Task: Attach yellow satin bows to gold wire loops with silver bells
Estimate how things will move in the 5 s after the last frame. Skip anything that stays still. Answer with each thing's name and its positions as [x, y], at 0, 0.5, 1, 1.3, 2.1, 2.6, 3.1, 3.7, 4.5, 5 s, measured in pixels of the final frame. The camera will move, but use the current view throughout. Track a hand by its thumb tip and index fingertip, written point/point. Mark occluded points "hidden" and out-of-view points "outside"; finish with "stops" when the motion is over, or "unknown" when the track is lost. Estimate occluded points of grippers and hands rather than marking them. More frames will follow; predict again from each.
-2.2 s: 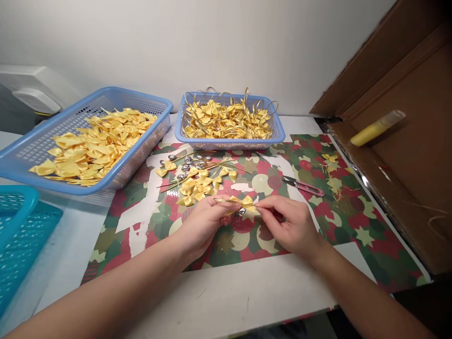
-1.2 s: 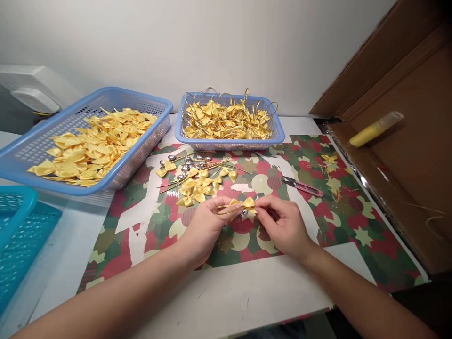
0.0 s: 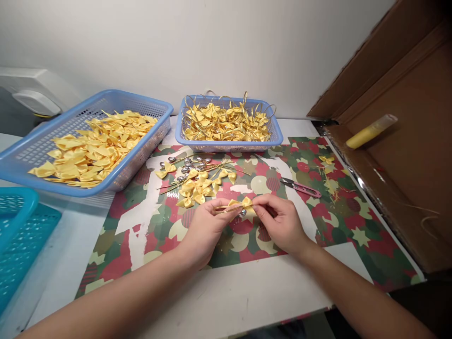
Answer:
right hand: [256, 205]/[251, 211] [263, 203]/[255, 210] [267, 204]/[255, 210] [268, 206]/[254, 211] [255, 207]/[252, 212] [258, 206]/[256, 213] [264, 204]/[258, 212] [263, 206]/[259, 214] [268, 204]/[257, 211] [256, 207]/[253, 215]

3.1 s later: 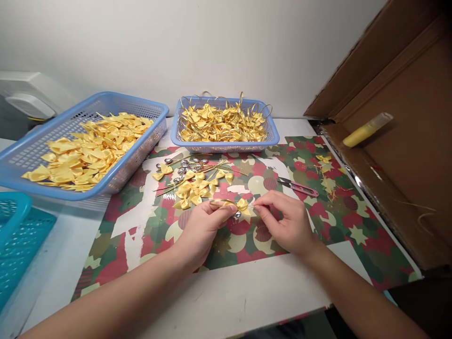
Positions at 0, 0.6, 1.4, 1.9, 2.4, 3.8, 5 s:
sewing needle with yellow thread: [251, 205] [250, 206] [251, 205] [246, 208] [245, 209] stops
right hand: [260, 204]/[254, 212] [259, 207]/[255, 214] [264, 204]/[252, 212] [253, 208]/[249, 215] [249, 209]/[247, 216] stops

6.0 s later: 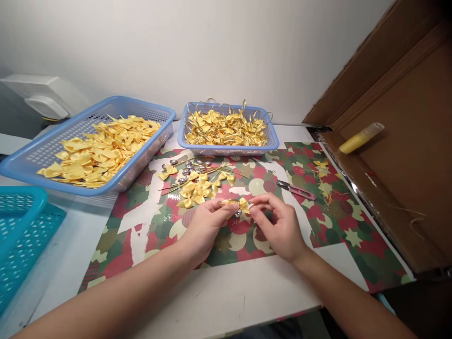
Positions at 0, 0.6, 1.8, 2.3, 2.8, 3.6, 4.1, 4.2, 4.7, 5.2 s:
yellow satin bow with gold wire and silver bell: [239, 206] [239, 210] [238, 208] [234, 201] [237, 203] [244, 209] [247, 209] stops
sewing needle with yellow thread: [249, 207] [243, 216] [246, 225] outside outside [286, 230] [248, 222] [248, 221] stops
left hand: [241, 205]/[230, 217] [244, 208]/[234, 217] [238, 208]/[236, 216] [234, 202]/[228, 208] [237, 205]/[231, 211] [245, 213]/[241, 210] [243, 214]/[243, 209] [243, 214]/[243, 208] [244, 213]/[239, 214] [245, 212]/[239, 212]
right hand: [249, 209]/[249, 209] [245, 217]/[247, 226] [260, 219]/[248, 225] [403, 266]/[337, 238] [450, 255]/[445, 258] [393, 291]/[388, 306] [254, 223]/[256, 233] stops

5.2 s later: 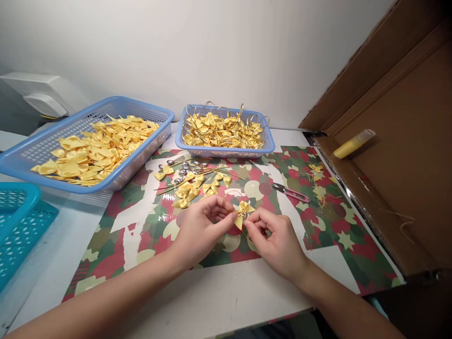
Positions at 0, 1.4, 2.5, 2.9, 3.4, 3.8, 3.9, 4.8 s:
left hand: [239, 213]/[234, 213] [237, 209]/[228, 216] [233, 215]/[232, 222] [231, 215]/[231, 223] [233, 213]/[232, 217] [232, 212]/[231, 217] [231, 212]/[231, 218] [234, 212]/[233, 221]
right hand: [248, 223]/[251, 234] [246, 221]/[250, 233] [244, 223]/[245, 234] [241, 222]/[243, 233] [240, 218]/[243, 230] [240, 220]/[242, 231] [240, 220]/[242, 232] [240, 216]/[241, 227]

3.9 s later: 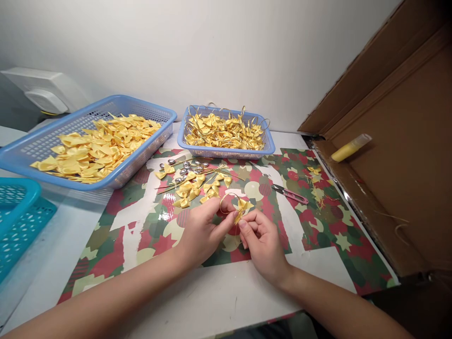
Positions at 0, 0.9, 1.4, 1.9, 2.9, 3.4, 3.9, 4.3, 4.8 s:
sewing needle with yellow thread: [240, 219] [241, 218] [239, 218] [239, 221] [239, 219] [245, 215] [282, 200] [384, 189] [344, 182]
right hand: [240, 219]/[242, 231] [241, 215]/[242, 227] [241, 216]/[240, 227] [239, 219]/[240, 231] [239, 220]/[239, 230] [252, 214]/[246, 213] [289, 201]/[286, 208] [377, 186]/[374, 191] [344, 181]/[343, 183]

